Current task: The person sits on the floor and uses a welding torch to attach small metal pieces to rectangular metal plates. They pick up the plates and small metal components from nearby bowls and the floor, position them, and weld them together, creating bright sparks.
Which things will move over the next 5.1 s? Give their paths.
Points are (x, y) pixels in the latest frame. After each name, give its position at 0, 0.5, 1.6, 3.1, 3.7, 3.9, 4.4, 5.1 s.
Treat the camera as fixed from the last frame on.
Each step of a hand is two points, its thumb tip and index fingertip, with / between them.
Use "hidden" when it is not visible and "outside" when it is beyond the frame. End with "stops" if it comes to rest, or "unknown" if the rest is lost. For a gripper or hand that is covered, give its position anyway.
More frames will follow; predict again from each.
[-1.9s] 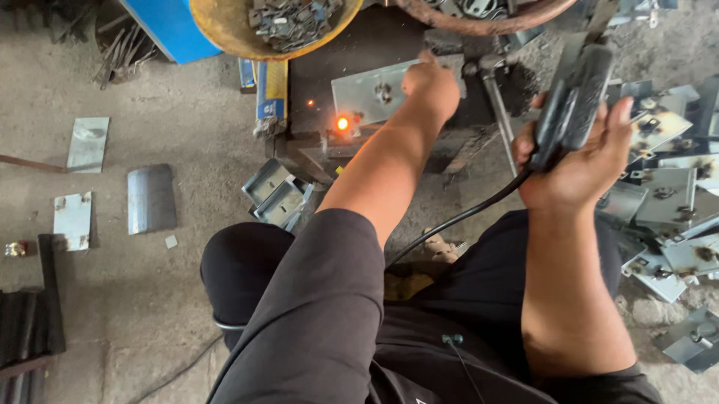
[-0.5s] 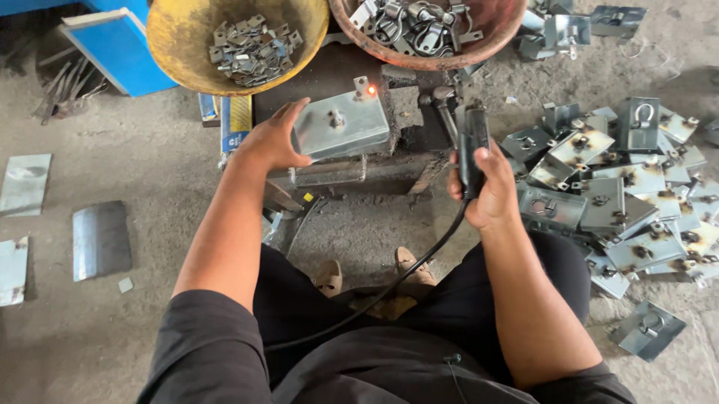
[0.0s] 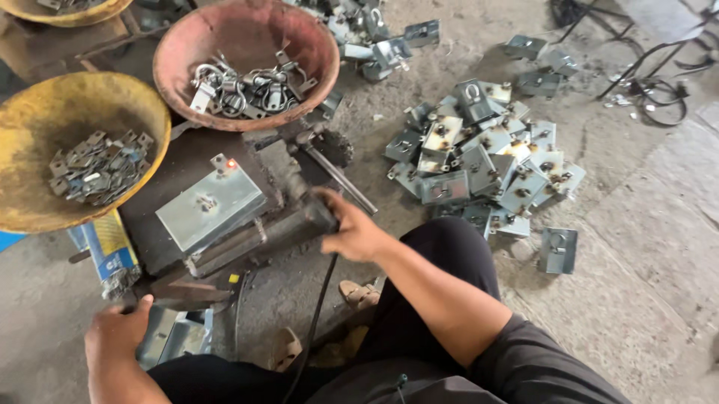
black welding electrode holder: (313, 209) (311, 217) (317, 209) (326, 219) (329, 227) (363, 207) (347, 198) (351, 205)
thin welding rod: hidden hidden (99, 398) (268, 275) (243, 272) (277, 160) (265, 176) (276, 177)
left hand: (147, 295)/(129, 308) (124, 288)/(108, 302) outside (261, 310)/(253, 307) (177, 343)/(160, 358) (134, 354)/(137, 362) outside outside
right hand: (322, 245)/(308, 193) (324, 238)/(322, 198) (318, 236)/(324, 197) (330, 248)/(327, 203) (330, 266)/(314, 231) (355, 197)/(353, 179) (328, 234)/(344, 187) (334, 220)/(344, 196)

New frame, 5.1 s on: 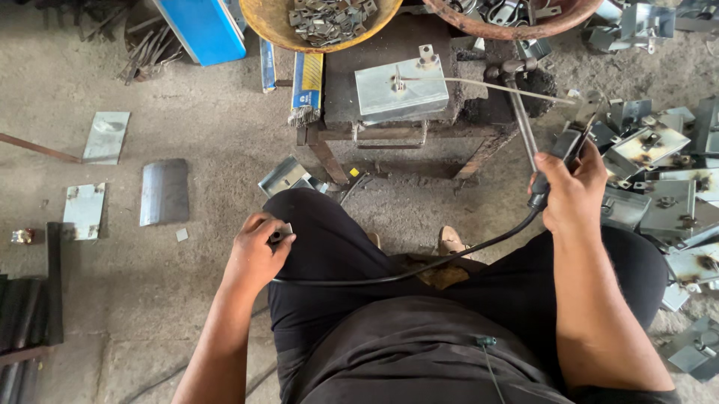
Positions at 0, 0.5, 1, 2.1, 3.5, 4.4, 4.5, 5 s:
black welding electrode holder: (562, 155) (546, 149) (550, 144) (597, 134) (522, 168) (518, 172) stops
thin welding rod: (511, 90) (493, 101) (499, 94) (550, 64) (456, 121) (458, 125) stops
small flat metal tab: (283, 231) (281, 229) (284, 223) (331, 133) hidden hidden hidden hidden
left hand: (291, 238)/(285, 224) (282, 234)/(285, 222) (285, 225)/(278, 220) (320, 150)/(319, 151) (371, 123)/(371, 125) stops
right hand: (539, 156)/(556, 145) (510, 179)/(538, 151) (514, 173)/(544, 146) (548, 157)/(592, 136) (486, 198)/(533, 151) (482, 202)/(526, 156) stops

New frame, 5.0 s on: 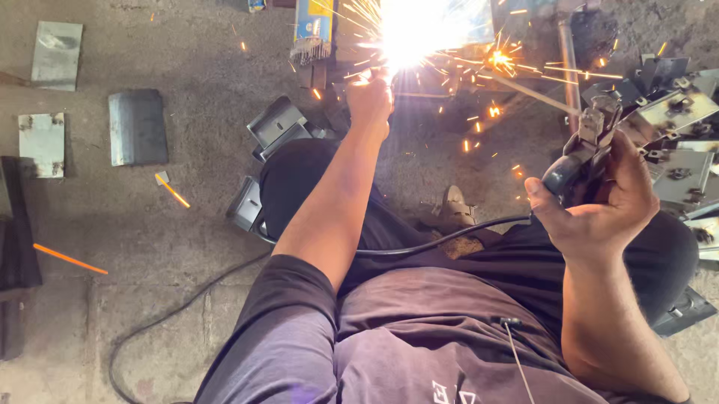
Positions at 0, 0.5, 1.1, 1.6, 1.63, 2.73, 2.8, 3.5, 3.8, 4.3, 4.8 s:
black welding electrode holder: (583, 153) (563, 164) (403, 222) (389, 204) (388, 202) (393, 196) (393, 197) (702, 151) outside (683, 281) (678, 284)
rectangular metal box plate with welded tabs: (438, 22) (438, 22) (438, 22) (438, 22) (438, 22) (438, 22) (438, 22) (438, 22) (438, 22) (472, 14) (473, 12)
thin welding rod: (522, 90) (511, 56) (371, 123) (366, 120) (366, 120) (369, 114) (369, 115) (583, 170) (645, 186) outside outside
small flat metal tab: hidden (396, 59) (406, 51) (406, 51) (406, 51) (406, 51) (406, 51) (406, 51) (406, 51) (411, 51) (412, 36)
left hand: (388, 68)/(390, 74) (394, 60)/(391, 74) (458, 129)/(451, 125) (458, 165)/(458, 146) (458, 165)/(458, 145) (461, 163)/(463, 140) (460, 160)/(463, 140) (478, 91)/(477, 78) (456, 52)/(461, 59) (451, 64)/(426, 49) (459, 51)/(425, 47)
right hand: (534, 182)/(592, 132) (524, 200)/(576, 134) (394, 253)/(408, 197) (390, 230)/(392, 182) (389, 230)/(392, 181) (389, 224)/(395, 171) (389, 224)/(395, 170) outside/(718, 129) outside (702, 277)/(645, 254) (699, 283)/(637, 262)

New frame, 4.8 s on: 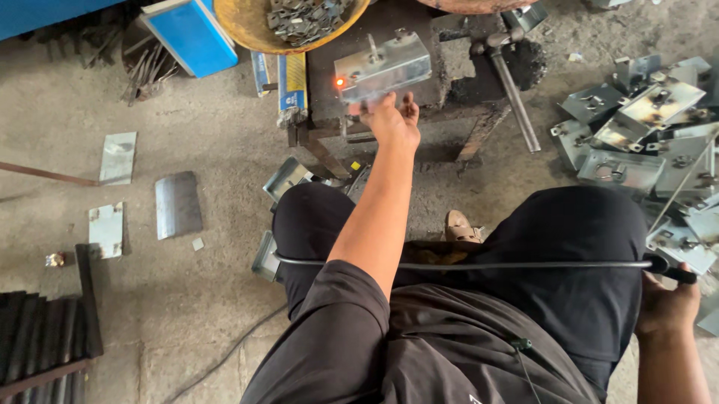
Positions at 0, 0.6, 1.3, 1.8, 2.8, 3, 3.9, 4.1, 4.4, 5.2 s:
black welding electrode holder: (667, 269) (609, 271) (616, 270) (665, 281) hidden hidden hidden (636, 241) stops
rectangular metal box plate with welded tabs: (382, 70) (387, 72) outside hidden hidden hidden hidden hidden hidden hidden
thin welding rod: (682, 183) (603, 209) (586, 204) hidden hidden hidden hidden hidden hidden hidden
rectangular slotted metal box plate: hidden hidden hidden hidden (267, 273) (272, 271) (237, 152) (306, 130) (358, 107) (369, 120)
left hand: (395, 97)/(369, 99) (363, 82)/(362, 86) (584, 111)/(582, 104) (285, 154)/(286, 150) (302, 270)/(301, 267) (303, 272)/(300, 269) (225, 171)/(234, 175) (297, 160)/(298, 146) (335, 142)/(344, 127) outside
right hand: (684, 264)/(624, 254) (630, 269)/(606, 291) (628, 266)/(614, 293) (681, 260)/(674, 271) (493, 146)/(506, 153) (484, 137)/(498, 143) (425, 156)/(438, 150) (409, 142)/(416, 137) (418, 136)/(420, 131) (404, 130)/(404, 125)

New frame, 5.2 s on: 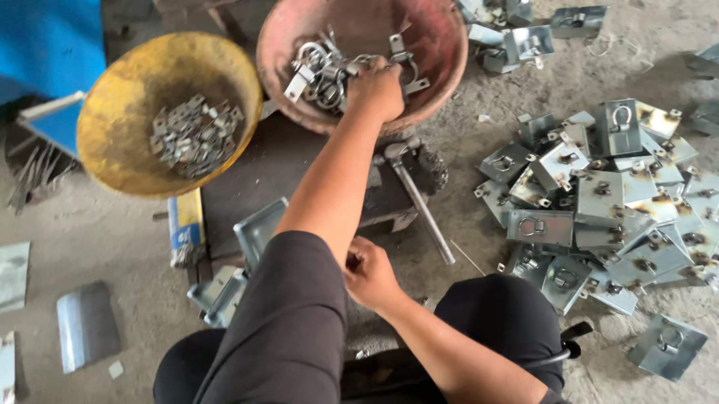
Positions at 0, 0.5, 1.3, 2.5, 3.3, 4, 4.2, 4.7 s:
rectangular slotted metal box plate: (262, 230) (262, 230) (262, 230) (262, 230) (262, 230) (269, 253) (255, 217) (290, 195)
metal ring latch: hidden hidden (343, 257) (273, 224) (282, 215) (263, 230) hidden hidden
steel-handled hammer: (418, 200) (418, 200) (418, 200) (502, 266) outside (386, 208) (401, 189) (413, 198)
left hand: (391, 94)/(394, 73) (374, 100)/(374, 88) (336, 243)/(336, 247) (263, 205)/(261, 204) (267, 199)/(259, 188) (251, 217)/(235, 214) (279, 257)/(266, 242) (288, 177)/(283, 168)
right hand: (329, 262)/(330, 252) (348, 253)/(348, 247) (372, 264)/(365, 255) (486, 282)/(481, 282) (470, 399)/(464, 336) (428, 233)/(439, 213) (427, 215)/(431, 194) (580, 272)/(608, 263)

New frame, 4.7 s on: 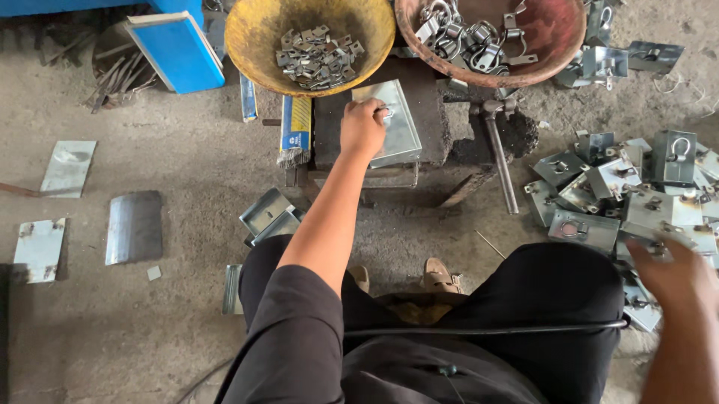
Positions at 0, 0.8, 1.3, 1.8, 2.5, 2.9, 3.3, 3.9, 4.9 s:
black welding electrode holder: hidden hidden (557, 195) (523, 205) (518, 201) (518, 201) (516, 202) (513, 202) (565, 210)
thin welding rod: hidden hidden (511, 114) (466, 140) (466, 145) (473, 150) (471, 149) (461, 141) (570, 132)
left hand: (385, 111)/(382, 102) (376, 104)/(378, 97) (375, 107)/(376, 102) (375, 106)/(375, 101) (369, 108)/(372, 102) (362, 114)/(366, 99) (369, 108)/(374, 98) (374, 106)/(372, 102) (414, 156)/(356, 133)
right hand: (625, 245)/(647, 243) (718, 254)/(693, 242) (523, 199)/(552, 188) (486, 218)/(520, 202) (480, 216)/(511, 199) (481, 218)/(512, 200) (478, 217)/(509, 200) (478, 217)/(510, 200) (586, 194)/(561, 188)

